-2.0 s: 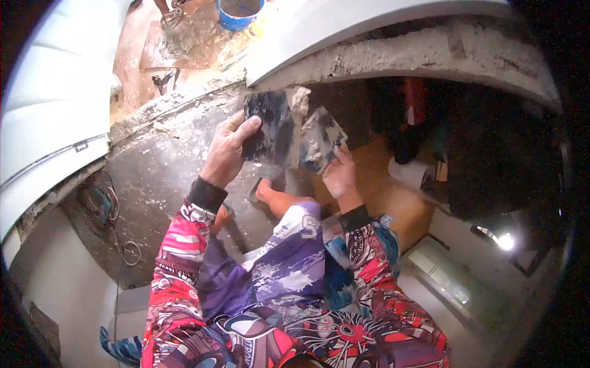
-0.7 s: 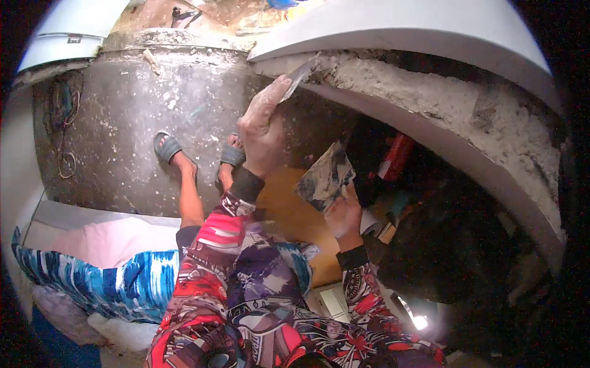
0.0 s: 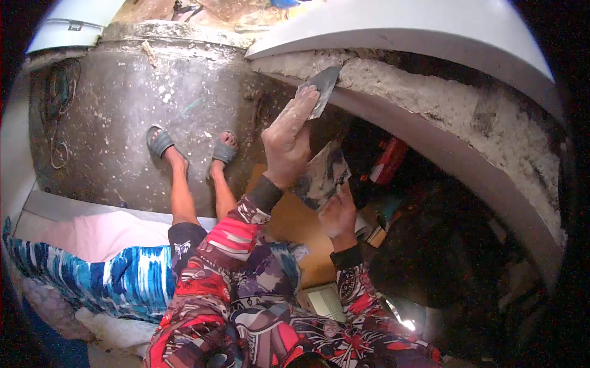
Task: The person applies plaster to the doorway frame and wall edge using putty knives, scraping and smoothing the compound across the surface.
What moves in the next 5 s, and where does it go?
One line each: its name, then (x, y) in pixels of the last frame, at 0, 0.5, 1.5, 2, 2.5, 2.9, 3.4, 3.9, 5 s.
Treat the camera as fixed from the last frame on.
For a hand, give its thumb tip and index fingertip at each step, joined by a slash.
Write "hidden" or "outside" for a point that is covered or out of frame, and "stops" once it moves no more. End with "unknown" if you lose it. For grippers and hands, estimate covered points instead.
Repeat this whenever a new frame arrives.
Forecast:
dark blue steel scraper blade: (320, 90) (278, 84) (268, 109) (233, 137) (252, 165) (258, 151) (335, 81) (336, 107) (331, 114)
plaster-smeared steel scraper blade: (323, 176) (320, 175) (333, 179) (319, 150) (287, 132) (303, 150) (320, 169) (317, 173) (318, 177)
left hand: (306, 119)/(317, 92) (266, 108)/(265, 86) (262, 125)/(260, 119) (233, 143)/(231, 129) (246, 173)/(248, 159) (244, 159)/(248, 143) (292, 117)/(323, 81) (305, 132)/(328, 107) (306, 130)/(321, 116)
right hand: (345, 188)/(342, 177) (340, 184)/(342, 172) (351, 188)/(351, 176) (340, 167)/(345, 156) (303, 162)/(303, 149) (308, 191)/(304, 169) (335, 184)/(336, 174) (329, 188)/(333, 175) (333, 190)/(339, 179)

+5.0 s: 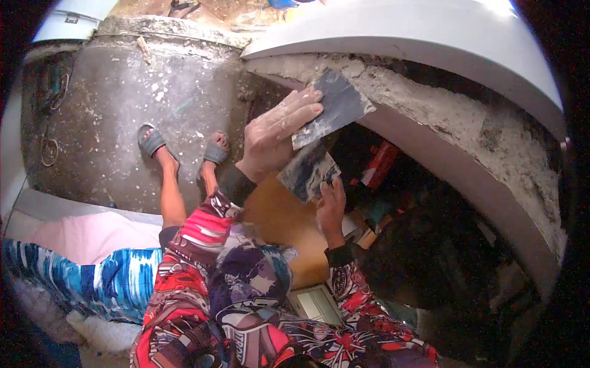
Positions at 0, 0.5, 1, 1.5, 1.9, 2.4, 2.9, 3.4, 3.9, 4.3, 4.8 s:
dark blue steel scraper blade: (332, 108) (283, 77) (259, 176) (224, 145) (220, 111) (229, 131) (192, 134) (198, 134) (210, 82) (221, 62) (223, 44)
plaster-smeared steel scraper blade: (309, 172) (306, 168) (280, 105) (277, 108) (286, 144) (270, 137) (271, 177) (268, 192) (288, 142) (312, 124) (322, 147)
left hand: (305, 123)/(322, 109) (263, 111)/(261, 93) (222, 200)/(245, 178) (197, 170)/(217, 150) (194, 132)/(210, 113) (204, 128)/(214, 118) (180, 139)/(183, 135) (190, 131)/(190, 127) (207, 74)/(205, 70) (215, 57)/(210, 56) (221, 38)/(218, 35)
right hand: (324, 185)/(329, 175) (318, 185)/(324, 171) (284, 138)/(267, 108) (286, 139)/(284, 107) (317, 169)/(324, 149) (293, 162)/(288, 144) (301, 183)/(301, 167) (293, 205)/(295, 186) (302, 151)/(305, 137) (324, 138)/(323, 123) (330, 162)/(332, 146)

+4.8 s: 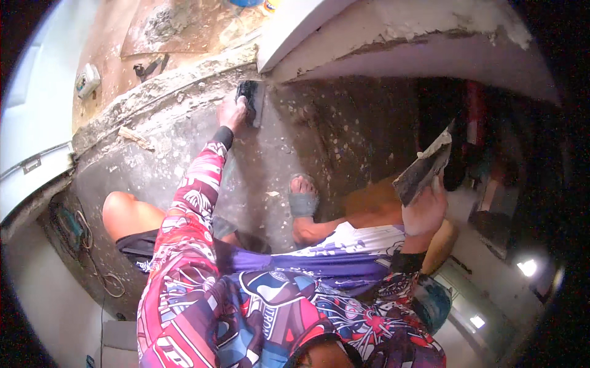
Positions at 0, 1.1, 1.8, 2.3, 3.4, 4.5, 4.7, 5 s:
dark blue steel scraper blade: (250, 102) (282, 135) (320, 114) (324, 132) (319, 104) (311, 103) (307, 105) (304, 113)
plaster-smeared steel scraper blade: (424, 167) (421, 204) (467, 163) (456, 197) (397, 175) (392, 175) stops
left hand: (243, 97)/(238, 96) (275, 127)/(276, 128) (319, 145)/(312, 127) (321, 149)/(319, 140) (318, 128)/(322, 101) (316, 126)/(318, 101) (312, 130)/(310, 102) (304, 140)/(303, 114)
right hand: (440, 180)/(434, 161) (433, 216)/(434, 200) (484, 172)/(472, 144) (472, 188)/(456, 164) (385, 268)/(371, 258) (385, 275)/(367, 269) (384, 276)/(366, 269) (392, 236)/(383, 219)

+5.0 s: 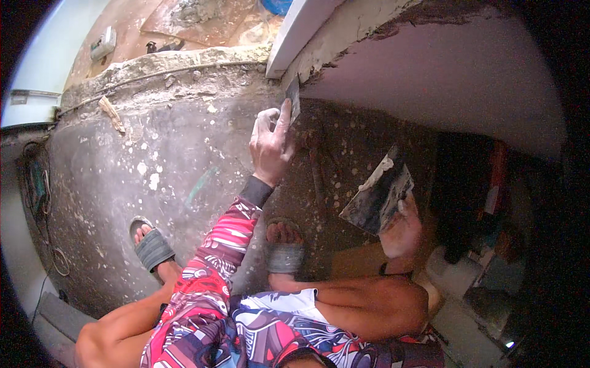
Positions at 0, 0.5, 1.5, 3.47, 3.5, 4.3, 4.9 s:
dark blue steel scraper blade: (290, 101) (288, 147) (288, 109) (266, 140) (289, 144) (250, 129) (292, 87)
plaster-smeared steel scraper blade: (378, 193) (349, 165) (365, 150) (318, 162) (332, 164) (347, 154) (342, 155)
left hand: (284, 135)/(288, 100) (278, 157)/(287, 143) (284, 140)/(285, 125) (270, 138)/(269, 142) (281, 141)/(282, 143) (246, 136)/(248, 120) (295, 80)/(285, 80)
right hand: (368, 272)/(360, 246) (373, 173)/(370, 158) (386, 159)/(387, 144) (347, 176)/(350, 160) (349, 179)/(353, 164) (366, 164)/(366, 147) (363, 165)/(367, 151)

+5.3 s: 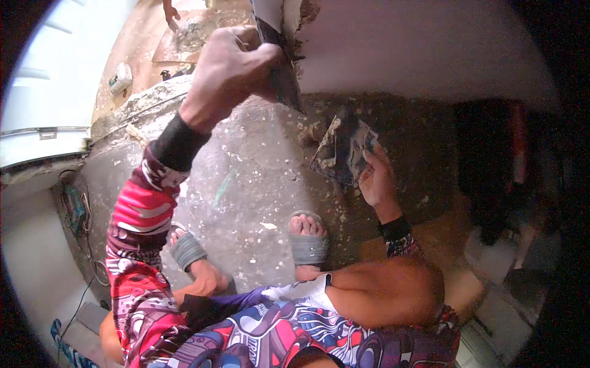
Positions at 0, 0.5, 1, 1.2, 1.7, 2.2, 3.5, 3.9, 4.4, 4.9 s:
dark blue steel scraper blade: (279, 66) (254, 44) (278, 90) (285, 74) (356, 35) hidden hidden hidden hidden hidden
plaster-smeared steel scraper blade: (344, 149) (342, 149) (344, 148) (342, 150) (339, 150) (349, 152) (335, 149) (326, 144) (333, 148) (338, 147)
left hand: (274, 45)/(278, 54) outside (270, 84)/(260, 91) (287, 58)/(291, 66) outside unknown
right hand: (366, 152)/(367, 136) (364, 154)/(365, 140) (364, 156)/(366, 142) (363, 158)/(365, 144) (360, 155)/(360, 140) (366, 159)/(368, 143) (356, 155)/(357, 144) (348, 153)/(347, 131) (356, 156)/(355, 140) (358, 158)/(356, 139)

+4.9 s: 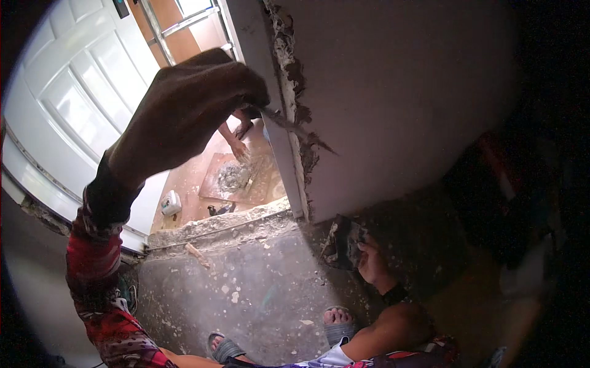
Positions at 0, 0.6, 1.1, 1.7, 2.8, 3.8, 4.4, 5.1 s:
dark blue steel scraper blade: (290, 127) (278, 25) (275, 134) (275, 226) (278, 252) (286, 237) (251, 80) (291, 90)
plaster-smeared steel scraper blade: (345, 243) (345, 242) (343, 244) (338, 232) (349, 227) (337, 263) (357, 251) (358, 253)
left hand: (248, 103)/(260, 98) (192, 5)/outside (129, 146)/(129, 131) (256, 234)/(256, 229) (271, 258)/(272, 251) (277, 240)/(281, 230) (251, 102)/(245, 91) (293, 136)/(281, 102)
right hand: (361, 246)/(357, 233) (360, 244)/(359, 232) (360, 247)/(357, 234) (357, 236)/(353, 223) (371, 236)/(370, 222) (346, 275)/(347, 261) (372, 255)/(372, 246) (371, 256)/(373, 249)

